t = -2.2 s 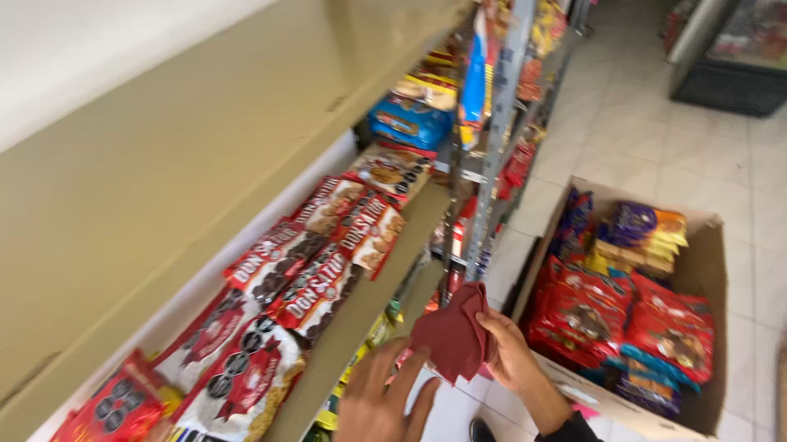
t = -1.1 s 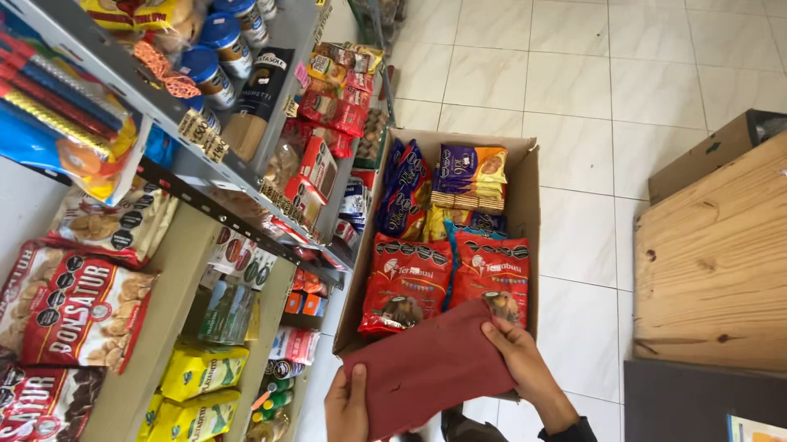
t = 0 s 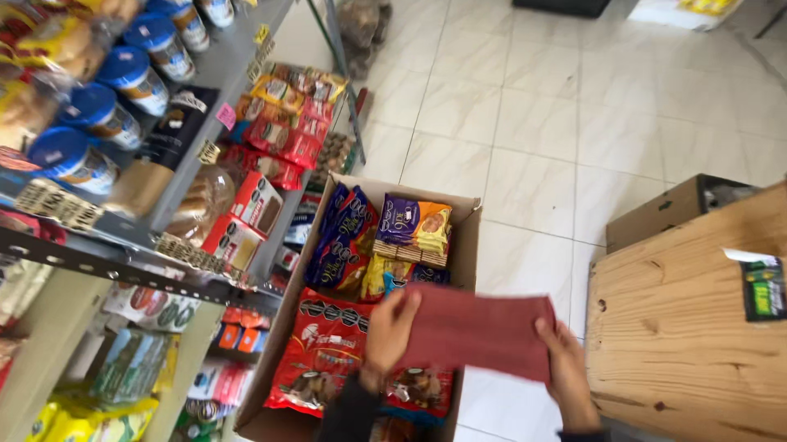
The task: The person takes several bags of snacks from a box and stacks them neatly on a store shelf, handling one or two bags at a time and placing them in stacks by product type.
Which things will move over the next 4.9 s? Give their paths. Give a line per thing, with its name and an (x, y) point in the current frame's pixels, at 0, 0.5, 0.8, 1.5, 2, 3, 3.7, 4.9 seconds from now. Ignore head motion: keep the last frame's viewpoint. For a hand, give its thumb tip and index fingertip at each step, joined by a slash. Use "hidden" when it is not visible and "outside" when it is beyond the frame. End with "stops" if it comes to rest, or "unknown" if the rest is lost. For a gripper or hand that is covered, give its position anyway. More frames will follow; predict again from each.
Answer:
dark red cloth: (477, 331) (462, 275) (468, 282) stops
pair of blue and yellow 9 de Oro bags: (338, 258) (338, 258) (338, 258) (338, 258) (338, 258) (341, 250) (382, 272) (244, 414)
left hand: (416, 297)/(411, 291) (432, 302)/(430, 302) (431, 335)/(433, 334) (421, 328)/(423, 329) (343, 290)/(329, 283) (339, 266)/(330, 276) (338, 268)/(322, 242) (174, 412)/(216, 379)
right hand: (538, 322)/(533, 318) (473, 278)/(490, 275) (433, 260)/(449, 250) (416, 231)/(438, 243) (377, 299)/(386, 295) (374, 292)/(391, 276) (435, 297)/(406, 286) (235, 436)/(248, 389)

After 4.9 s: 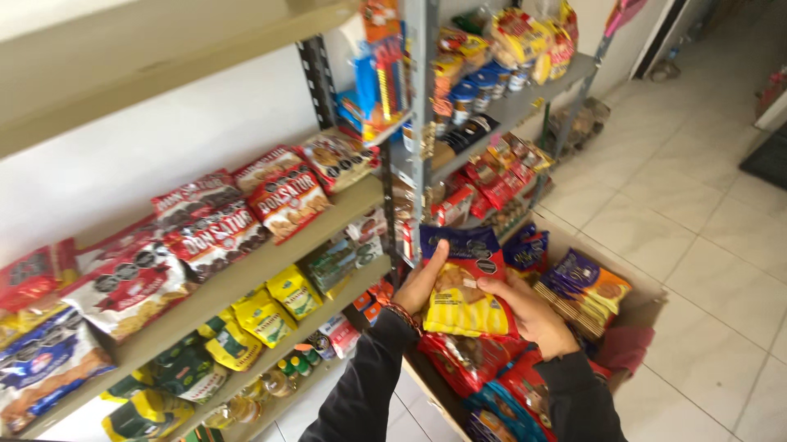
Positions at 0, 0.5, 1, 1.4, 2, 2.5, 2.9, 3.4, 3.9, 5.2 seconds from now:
pair of blue and yellow 9 de Oro bags: (465, 285) (354, 180) (157, 67) (35, 4) outside outside outside outside outside hidden
left hand: (454, 245)/(452, 259) (337, 172)/(330, 154) outside/(93, 23) outside outside outside outside outside outside (400, 225)/(376, 234)
right hand: (474, 281)/(473, 272) (366, 165)/(369, 164) outside/(157, 29) outside outside/(61, 10) outside outside outside outside (388, 238)/(389, 240)

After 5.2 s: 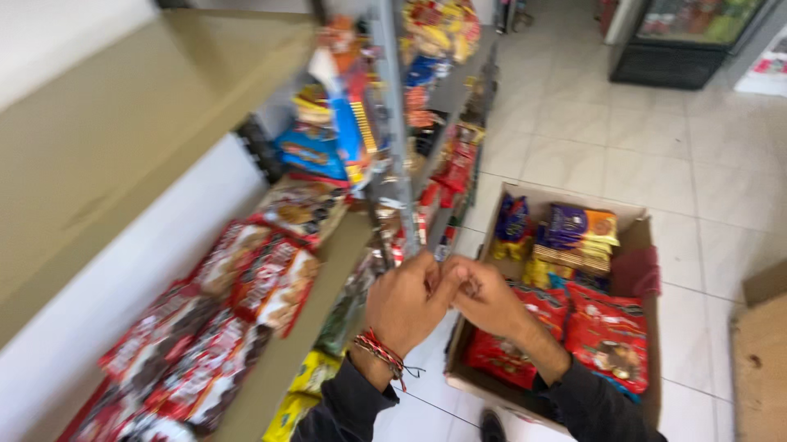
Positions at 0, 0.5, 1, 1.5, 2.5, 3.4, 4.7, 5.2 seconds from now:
pair of blue and yellow 9 de Oro bags: (512, 223) (512, 223) (512, 223) (511, 230) (540, 254) (544, 272) (368, 240) (66, 214)
left hand: (460, 270)/(431, 288) (524, 277)/(510, 286) (516, 241)/(493, 228) (501, 240)/(498, 245) (528, 198)/(521, 204) (523, 274)/(531, 271) (371, 281)/(335, 249) (4, 283)/outside
right hand: (436, 284)/(437, 285) (520, 297)/(521, 300) (545, 286)/(541, 285) (576, 293)/(565, 296) (555, 281)/(545, 280) (537, 252)/(555, 255) (382, 225)/(372, 223) (96, 156)/(134, 142)

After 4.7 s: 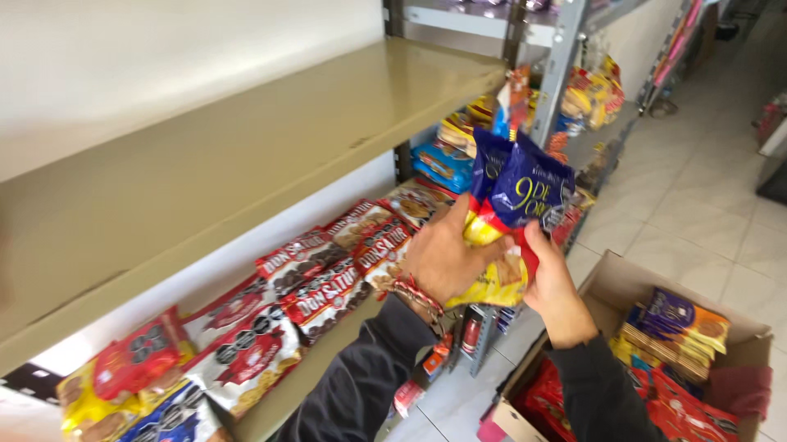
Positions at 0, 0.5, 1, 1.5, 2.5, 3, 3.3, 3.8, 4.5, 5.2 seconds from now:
pair of blue and yellow 9 de Oro bags: (510, 221) (391, 125) (202, 80) (104, 132) outside outside outside outside outside outside
left hand: (511, 246)/(483, 219) (390, 140)/(360, 124) (141, 40)/outside outside outside outside outside outside outside outside
right hand: (523, 214)/(509, 215) (407, 101)/(408, 103) (206, 58)/(186, 61) (79, 106)/(117, 108) outside/(18, 129) outside/(3, 130) outside outside (6, 233)/outside outside

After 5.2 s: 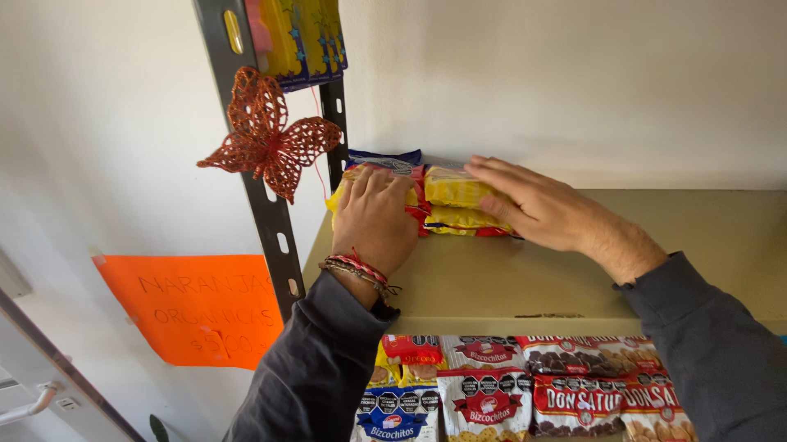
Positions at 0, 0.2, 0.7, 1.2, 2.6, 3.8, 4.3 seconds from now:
left hand: (406, 211)/(411, 184) (460, 216)/(458, 202) outside outside outside outside outside
right hand: (480, 196)/(467, 168) (529, 206)/(515, 170) outside outside outside outside outside

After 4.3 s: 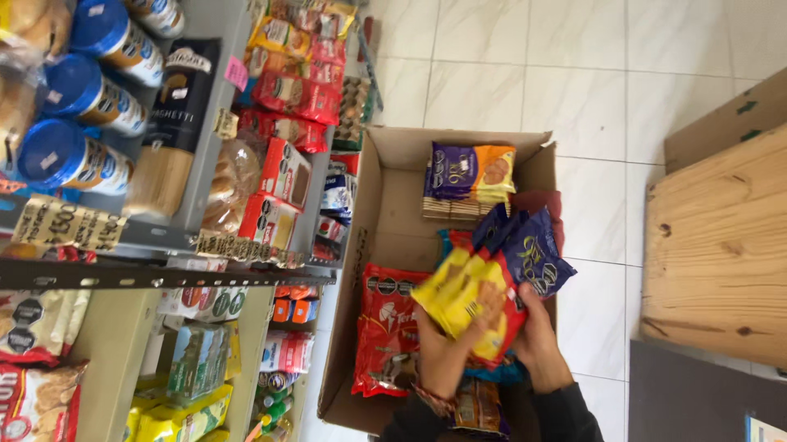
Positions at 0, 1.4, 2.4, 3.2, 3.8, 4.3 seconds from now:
blue and yellow 9 de Oro bag: (494, 285) (506, 313) (160, 432) hidden hidden hidden
blue and yellow 9 de Oro bag: (473, 252) hidden (75, 435) hidden hidden hidden
blue and yellow 9 de Oro bag: (482, 239) hidden outside hidden hidden hidden
left hand: (482, 320)/(441, 287) (483, 288)/(476, 298) outside/(59, 379) unknown
right hand: (521, 287)/(501, 273) (517, 309)/(522, 302) (129, 424)/(169, 384) unknown

